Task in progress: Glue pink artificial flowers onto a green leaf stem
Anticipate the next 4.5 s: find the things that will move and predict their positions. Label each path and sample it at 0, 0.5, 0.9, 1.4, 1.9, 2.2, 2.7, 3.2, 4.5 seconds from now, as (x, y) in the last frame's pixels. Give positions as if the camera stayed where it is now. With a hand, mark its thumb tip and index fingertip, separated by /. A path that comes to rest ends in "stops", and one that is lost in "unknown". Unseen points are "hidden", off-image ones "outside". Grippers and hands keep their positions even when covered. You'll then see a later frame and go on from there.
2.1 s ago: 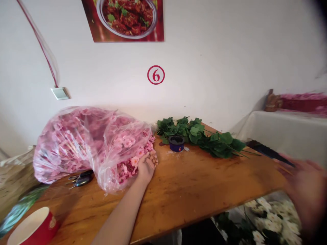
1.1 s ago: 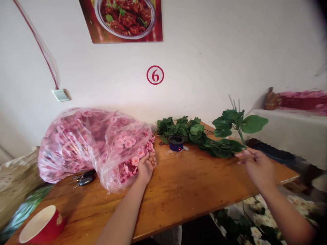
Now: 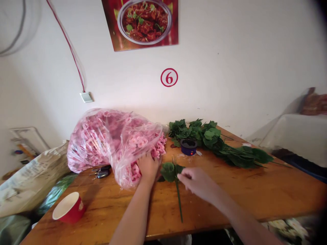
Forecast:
pink flower cluster: hidden hidden (162, 159) (164, 161) (174, 157) (173, 160) (169, 147) (180, 156) (172, 157)
small pink flower cluster: hidden hidden (166, 148) (172, 146) stops
left hand: (154, 156)/(151, 151) (155, 154)/(156, 157) (159, 150)/(159, 150) (164, 154)/(164, 152) (166, 153)/(166, 154) (171, 157)/(172, 154) (169, 154)/(167, 154) (179, 162)/(178, 161) (173, 165)/(176, 165)
right hand: (180, 174)/(186, 185) (173, 160)/(171, 163) (170, 162)/(169, 151) (171, 160)/(169, 157) (181, 153)/(176, 152) (178, 158)/(173, 155) (171, 167)/(166, 161) (172, 163)/(172, 158) (172, 160)/(169, 154)

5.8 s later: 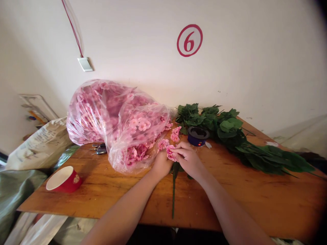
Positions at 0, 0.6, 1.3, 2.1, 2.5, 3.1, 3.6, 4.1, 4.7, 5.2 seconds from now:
green leaf stem: (175, 172) (175, 171) (175, 172) (175, 173) (176, 172) (176, 172) (176, 172) (178, 173) (177, 173) (179, 178)
left hand: (175, 155)/(176, 159) (175, 153)/(175, 155) (174, 156)/(175, 159) (172, 155)/(172, 160) (174, 155)/(174, 160) (175, 155)/(174, 160) (172, 156)/(172, 159) (177, 160)/(176, 162) (176, 160)/(173, 162) (179, 164)/(178, 165)
right hand: (175, 152)/(168, 151) (175, 151)/(173, 151) (176, 154)/(175, 157) (172, 157)/(166, 157) (174, 155)/(171, 157) (177, 153)/(173, 158) (173, 157)/(167, 152) (178, 155)/(172, 158) (174, 155)/(170, 157) (174, 156)/(169, 154)

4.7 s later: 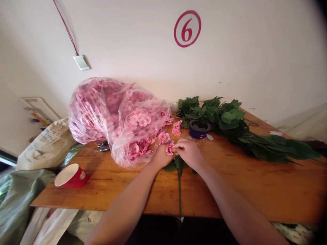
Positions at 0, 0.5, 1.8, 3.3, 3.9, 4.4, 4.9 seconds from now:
pink flower cluster: (171, 148) (172, 152) (171, 147) (199, 125) (198, 121) stops
left hand: (177, 153)/(174, 156) (181, 157)/(179, 158) (174, 153)/(174, 157) (181, 152)/(179, 150) (180, 153)/(182, 155) stops
right hand: (175, 148)/(171, 151) (175, 150)/(170, 148) (173, 147)/(170, 150) (204, 121)/(201, 121) (197, 119)/(197, 122) stops

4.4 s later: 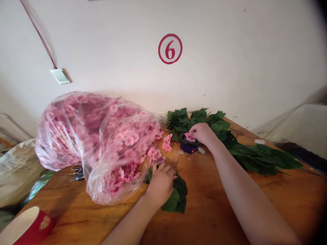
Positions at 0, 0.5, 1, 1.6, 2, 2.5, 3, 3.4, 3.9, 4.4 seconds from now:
pink flower cluster: (190, 137) (190, 136) (192, 137) (193, 159) (193, 163) (193, 163) (193, 164) (192, 165) (196, 174) (194, 175)
right hand: (187, 135)/(188, 138) (188, 133)/(189, 137) (191, 133)/(191, 136) (194, 155)/(193, 155) (193, 159)/(194, 161) (193, 160)/(193, 161) (192, 161)/(193, 162) (191, 162)/(192, 162) (189, 172)/(188, 169) (185, 173)/(188, 172)

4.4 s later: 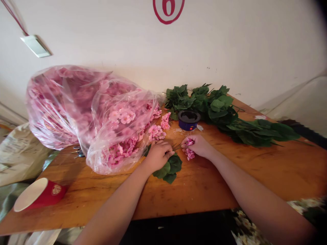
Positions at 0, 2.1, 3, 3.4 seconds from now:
pink flower cluster: (190, 149) hidden (186, 152) (185, 154)
left hand: (174, 153)/(171, 155) (167, 149)/(167, 150) (168, 151)/(170, 147) (166, 152)/(168, 149)

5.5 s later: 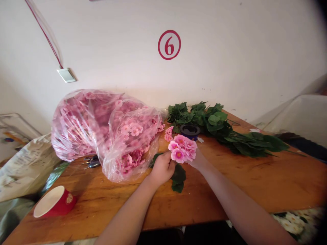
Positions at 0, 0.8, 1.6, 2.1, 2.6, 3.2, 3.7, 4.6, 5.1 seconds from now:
pink flower cluster: (182, 149) (168, 145) (172, 140) (168, 148) (168, 151) (170, 152) (186, 137) (195, 124) (191, 122)
left hand: (173, 160)/(176, 163) (174, 157)/(172, 149) (175, 157)/(171, 157) (173, 159)/(175, 153) (172, 159)/(177, 157) (174, 158)/(176, 156) (173, 155)/(171, 151) (172, 154)/(171, 156) (174, 155)/(174, 158)
right hand: (174, 155)/(175, 142) (170, 150)/(166, 147) (176, 140)/(174, 142) (168, 151)/(166, 151) (168, 154)/(166, 153) (169, 153)/(168, 153) (186, 136)/(186, 136) (194, 120)/(195, 119) (189, 120)/(190, 123)

